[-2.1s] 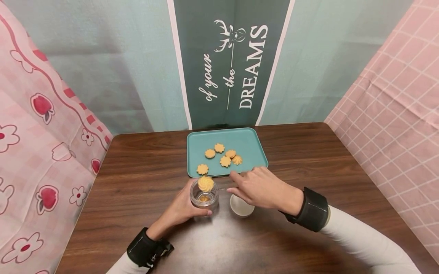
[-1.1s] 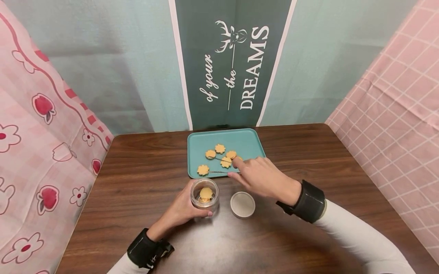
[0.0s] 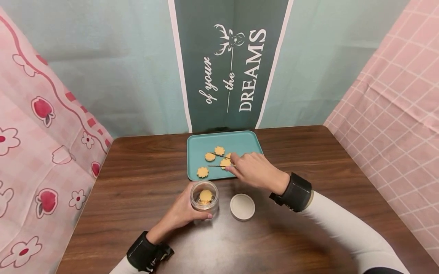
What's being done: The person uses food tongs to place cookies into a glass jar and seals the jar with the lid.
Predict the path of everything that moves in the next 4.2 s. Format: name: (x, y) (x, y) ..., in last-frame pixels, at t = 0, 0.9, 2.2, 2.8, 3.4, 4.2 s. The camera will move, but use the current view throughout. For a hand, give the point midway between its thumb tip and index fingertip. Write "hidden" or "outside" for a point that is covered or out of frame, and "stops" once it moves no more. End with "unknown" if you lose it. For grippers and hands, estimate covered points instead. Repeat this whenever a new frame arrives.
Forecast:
metal food tongs: (228, 163) (223, 165) (219, 172) stops
right hand: (236, 168) (230, 170) (225, 176) stops

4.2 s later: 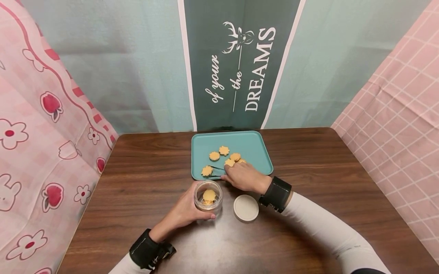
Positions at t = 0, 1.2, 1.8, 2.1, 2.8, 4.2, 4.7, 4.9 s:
metal food tongs: (222, 173) (227, 168) (232, 168) (235, 167) (238, 169) (235, 194) stops
flower-shaped cookie: (207, 170) (210, 165) (213, 164) (216, 163) (218, 164) (211, 192) (209, 194) (204, 201)
right hand: (230, 178) (234, 175) (240, 175) (242, 175) (247, 177) (244, 202) (239, 200) (240, 198)

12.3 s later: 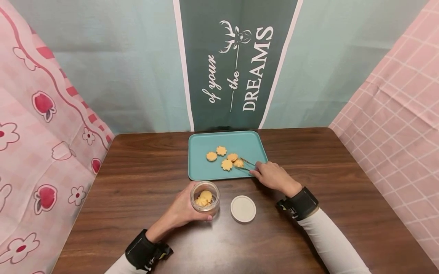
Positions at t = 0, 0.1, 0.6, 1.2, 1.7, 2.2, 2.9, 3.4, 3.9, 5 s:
metal food tongs: (252, 167) (252, 167) (253, 167) (256, 166) (257, 165) (260, 162) (256, 165) (250, 171) (240, 186) (237, 190)
clear glass jar: (205, 199) (205, 199) (207, 198) (210, 194) stops
flower-shaped cookie: (239, 163) (239, 163) (241, 162) (243, 161) (245, 159) (245, 156) (239, 157) (232, 162) (218, 180) (218, 195)
right hand: (260, 175) (260, 175) (262, 174) (264, 173) (265, 171) (268, 170) (264, 173) (258, 180) (249, 195) (244, 198)

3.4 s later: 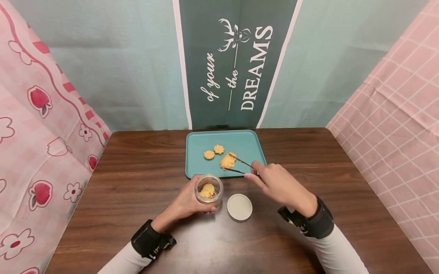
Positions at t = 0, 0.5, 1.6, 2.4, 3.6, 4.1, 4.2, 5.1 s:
metal food tongs: (248, 170) (237, 184) (234, 189) (243, 171) (242, 168) (242, 168) (242, 168) (238, 171)
flower-shaped cookie: (229, 161) (215, 179) (215, 192) stops
right hand: (255, 179) (246, 194) (241, 196) (249, 179) (249, 175) (250, 175) (249, 176) (246, 177)

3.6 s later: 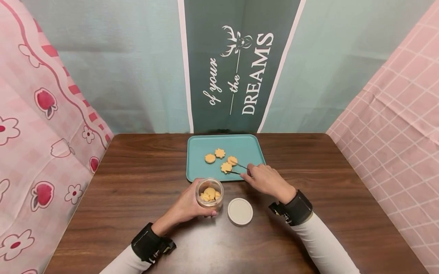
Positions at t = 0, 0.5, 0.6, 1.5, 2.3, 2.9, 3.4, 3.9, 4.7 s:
metal food tongs: (244, 171) (243, 172) (243, 171) (239, 174) (238, 174) (240, 168) (243, 166) (245, 164) (248, 162)
flower-shaped cookie: (226, 167) (226, 167) (226, 167) (225, 169) (224, 169) (226, 163) (228, 159) (229, 157) (230, 154)
right hand: (250, 178) (251, 179) (250, 179) (247, 180) (246, 180) (248, 176) (250, 173) (251, 171) (254, 170)

